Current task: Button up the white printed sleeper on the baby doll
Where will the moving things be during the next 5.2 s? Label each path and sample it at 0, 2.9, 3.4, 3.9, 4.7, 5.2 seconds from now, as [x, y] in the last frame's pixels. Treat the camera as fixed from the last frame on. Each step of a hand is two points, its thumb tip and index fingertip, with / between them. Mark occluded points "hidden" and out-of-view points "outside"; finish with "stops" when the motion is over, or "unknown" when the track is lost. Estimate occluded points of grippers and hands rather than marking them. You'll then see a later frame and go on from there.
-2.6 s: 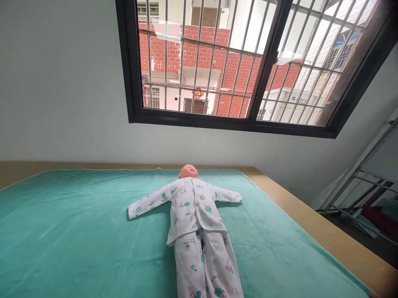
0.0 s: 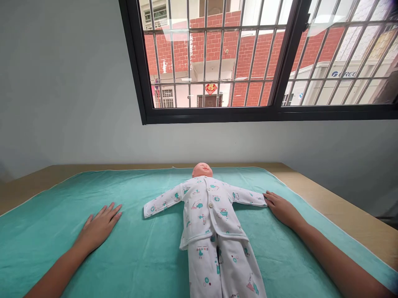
cream printed baby garment: hidden hidden hidden [324, 216] [317, 228] [332, 232]
right hand: [266, 199]/[261, 195] [265, 200]/[259, 199] [251, 254]/[246, 186] [312, 195]/[307, 189] [284, 201]/[282, 201] [206, 178]/[208, 181]

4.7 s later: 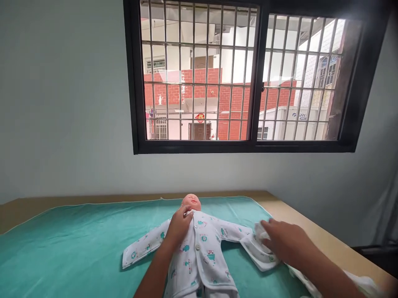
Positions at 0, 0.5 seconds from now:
cream printed baby garment: [298, 267] [311, 270]
right hand: [266, 237]/[265, 236] [193, 212]/[196, 215]

